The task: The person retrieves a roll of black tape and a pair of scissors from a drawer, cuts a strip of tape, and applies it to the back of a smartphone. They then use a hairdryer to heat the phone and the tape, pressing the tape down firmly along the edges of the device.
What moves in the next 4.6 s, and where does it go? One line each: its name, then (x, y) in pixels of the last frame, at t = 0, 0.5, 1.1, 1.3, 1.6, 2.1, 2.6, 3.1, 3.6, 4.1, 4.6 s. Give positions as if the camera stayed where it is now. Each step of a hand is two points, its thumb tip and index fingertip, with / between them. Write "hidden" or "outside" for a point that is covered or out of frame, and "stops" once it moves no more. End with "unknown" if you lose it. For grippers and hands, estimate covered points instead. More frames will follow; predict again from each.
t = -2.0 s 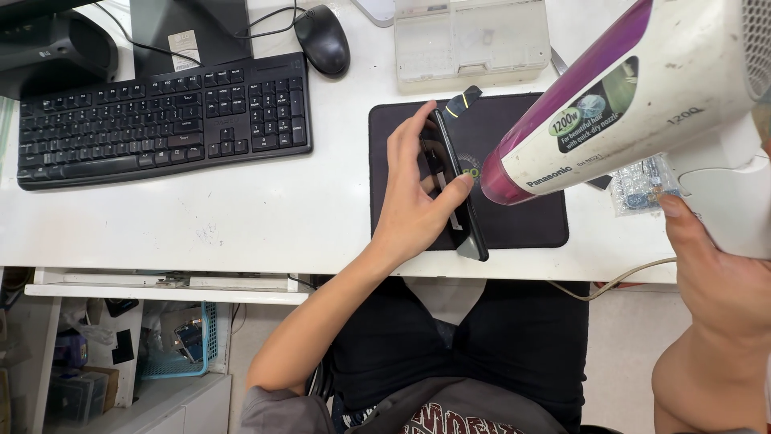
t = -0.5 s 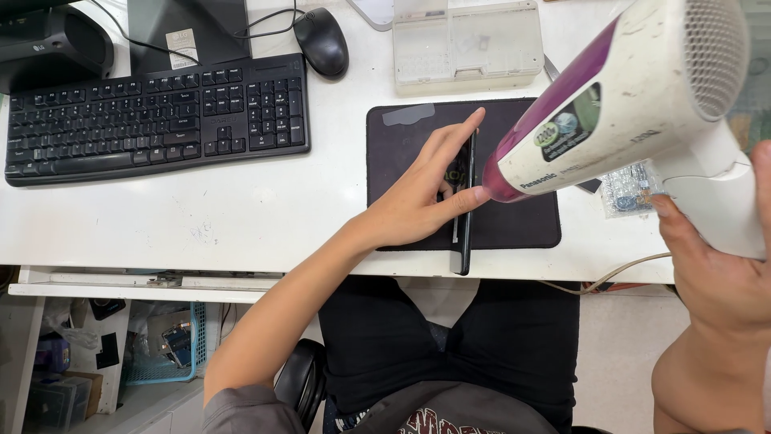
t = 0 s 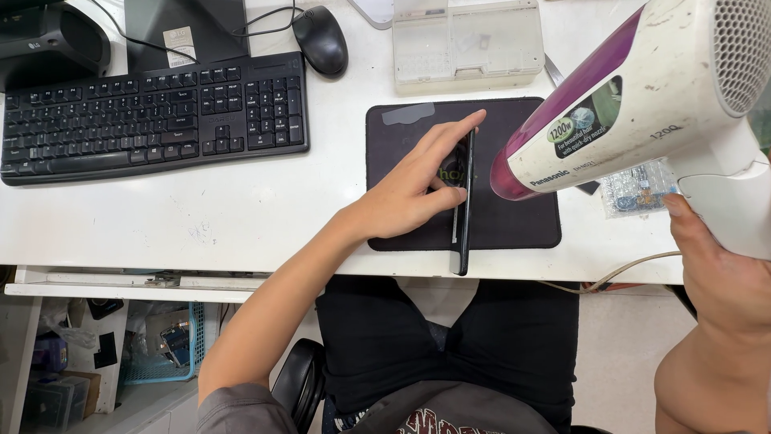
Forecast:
white and purple hair dryer: (651, 108) (632, 116) (663, 114) (662, 115) (646, 78) (654, 73) (638, 83) (676, 73) (681, 75) (679, 111) (673, 125)
black Samsung smartphone: (463, 199) (453, 200) (461, 201) (460, 202) (459, 202) (464, 221) (462, 227) (458, 196) (447, 198) (457, 199) (459, 200)
left hand: (459, 196)/(483, 112) (461, 201)/(469, 123) (475, 196)/(473, 127) (474, 189)/(473, 130) (471, 183)/(472, 131) (474, 194)/(474, 149) (441, 169)/(457, 156) (452, 170)/(426, 145) (437, 191)/(425, 167) (468, 206)/(456, 186) (473, 207)/(462, 191)
right hand: (666, 193)/(687, 140) (663, 204)/(745, 159) (669, 197)/(705, 153) (664, 189)/(703, 152) (665, 182)/(756, 130) (664, 176)/(751, 129) (658, 184)/(743, 144) (670, 167)/(706, 126) (685, 167)/(697, 150) (676, 187)/(714, 145) (675, 193)/(710, 158)

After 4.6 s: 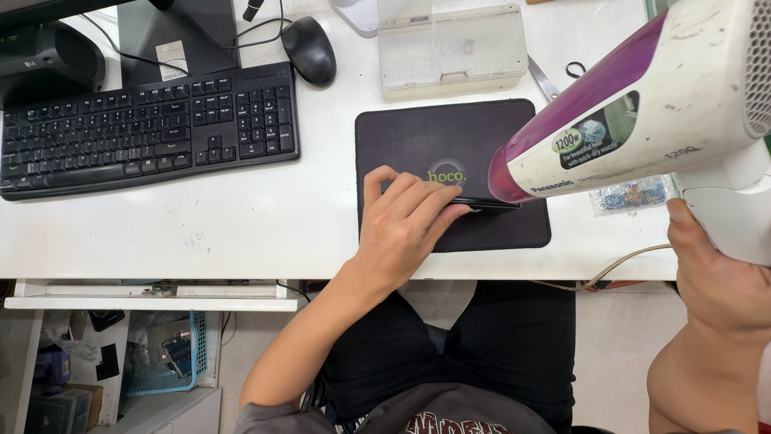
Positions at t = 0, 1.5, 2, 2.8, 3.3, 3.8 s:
white and purple hair dryer: (663, 123) (636, 137) (616, 126) (564, 121) (669, 121) (653, 133)
left hand: (467, 208)/(456, 192) (437, 204)/(430, 181) (421, 195)/(419, 163) (391, 180)/(419, 175) (462, 203)/(456, 185) (461, 198)/(452, 188)
right hand: (666, 190)/(699, 154) (670, 217)/(741, 177) (649, 201)/(738, 166) (608, 194)/(699, 151) (677, 195)/(692, 164) (669, 201)/(697, 169)

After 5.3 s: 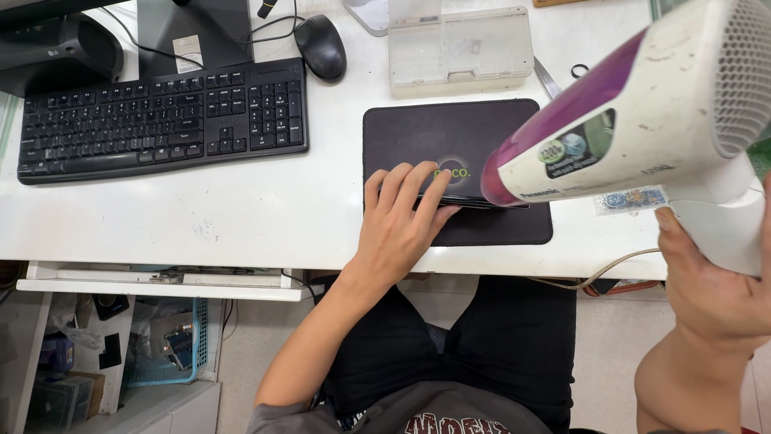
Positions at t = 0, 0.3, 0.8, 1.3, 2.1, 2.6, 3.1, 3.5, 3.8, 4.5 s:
white and purple hair dryer: (644, 135) (643, 110) (692, 123) (710, 134) (721, 141) (715, 156) (717, 154) (719, 159) (728, 172) (703, 141)
black Samsung smartphone: (458, 201) (458, 195) (453, 192) (453, 194) (442, 196) (462, 189) (462, 183) (464, 197) (456, 184) (463, 210)
left hand: (454, 207)/(445, 170) (451, 203)/(452, 162) (463, 213)/(485, 171) (457, 214)/(477, 175) (475, 210)/(471, 187) (462, 196)/(459, 165) (472, 188)/(463, 157) (490, 211)/(471, 173) (443, 170)/(432, 160) (418, 206)/(413, 188)
right hand: (662, 213)/(739, 173) (656, 186)/(720, 151) (709, 221)/(713, 191) (722, 233)/(724, 217) (730, 242)/(732, 217) (747, 250)/(733, 232) (762, 258)/(740, 249) (761, 261)/(742, 251) (752, 266)/(745, 255) (683, 218)/(704, 194)

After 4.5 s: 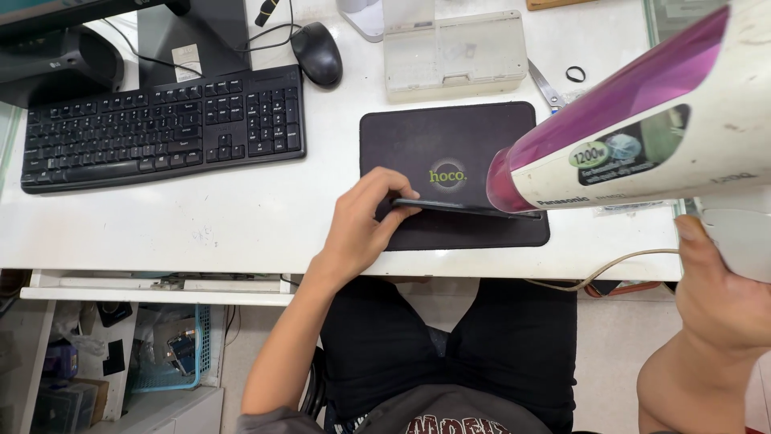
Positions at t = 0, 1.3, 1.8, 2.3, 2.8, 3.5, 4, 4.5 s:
white and purple hair dryer: (699, 139) (613, 79) (286, 79) (255, 50) stops
black Samsung smartphone: (460, 210) (475, 208) (318, 269) (457, 137) (459, 139) (439, 186) (427, 175) (420, 175)
flat black pry tool with yellow bands: (602, 104) (602, 104) (602, 104) (602, 104) (596, 68) (542, 123) (491, 126) (486, 139)
left hand: (415, 206)/(410, 189) (467, 224)/(459, 188) (293, 262)/(304, 264) (425, 141)/(441, 152) (440, 149)/(452, 143) (446, 198)/(431, 173) stops
right hand: (681, 216)/(701, 192) (639, 186)/(680, 138) (328, 121)/(340, 89) (379, 123)/(378, 98) (593, 123)/(608, 111) (548, 177)/(555, 150) (496, 183)/(498, 167) (481, 191)/(489, 176)

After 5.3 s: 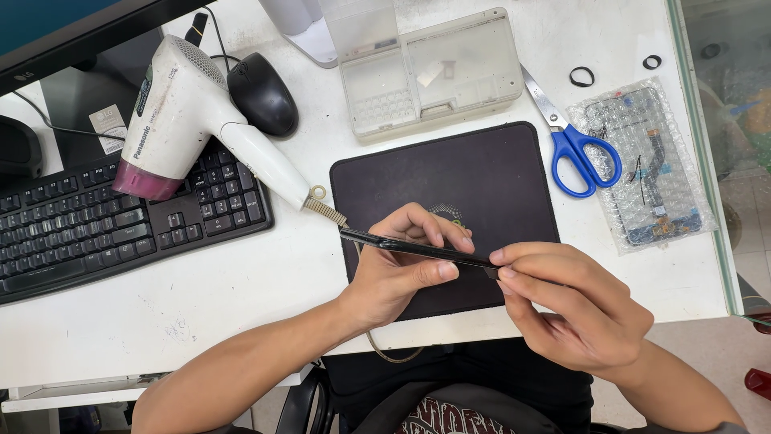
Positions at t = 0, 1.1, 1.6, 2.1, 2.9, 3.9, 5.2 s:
black Samsung smartphone: (419, 250) (424, 246) (415, 229) (416, 234) (412, 233) (426, 216) (422, 213)
flat black pry tool with yellow bands: (504, 276) (531, 277) (501, 254) (502, 269) (496, 277) (495, 267) (494, 274)
left hand: (450, 270)/(436, 246) (455, 261)/(442, 237) (439, 213)/(420, 194) (439, 217)/(424, 194) (439, 216)/(423, 190) (442, 224)/(436, 204) (436, 218)/(432, 203)
right hand: (501, 275)/(509, 268) (497, 267)/(498, 251) (473, 263)/(478, 266) (476, 281)/(481, 288) (470, 287)/(475, 294) (472, 276)/(479, 289) (469, 277)/(470, 292)

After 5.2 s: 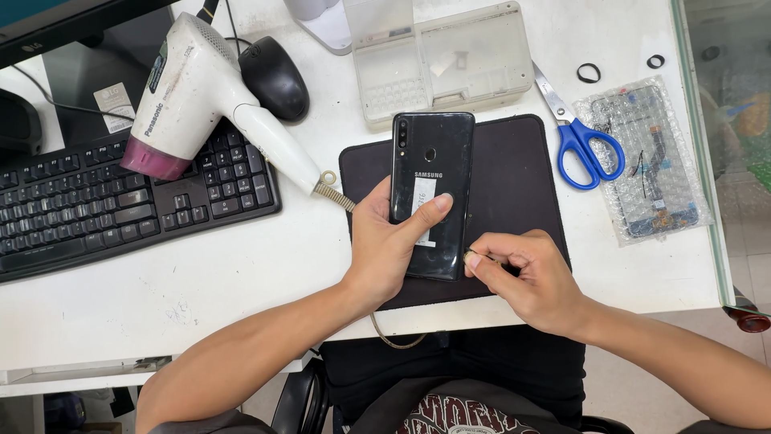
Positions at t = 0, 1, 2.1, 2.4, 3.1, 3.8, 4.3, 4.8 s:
black Samsung smartphone: (430, 195) (428, 193) (435, 198) (435, 196) (439, 198) (451, 206) (417, 193) (451, 202)
flat black pry tool with yellow bands: (496, 260) (490, 266) (496, 256) (493, 262) (496, 261) (494, 268) (490, 309) (554, 216)
left hand: (445, 200)/(440, 186) (442, 198)/(435, 187) (448, 203)/(442, 190) (448, 200)/(442, 189) (450, 204)/(446, 194) (459, 215)/(455, 202) (429, 192)/(428, 176) (464, 229)/(454, 185)
right hand: (472, 261)/(472, 276) (469, 263)/(467, 279) (472, 261)/(478, 277) (472, 263)/(475, 283) (473, 270)/(484, 289) (485, 276)/(498, 294) (474, 307)/(478, 318) (545, 216)/(533, 204)

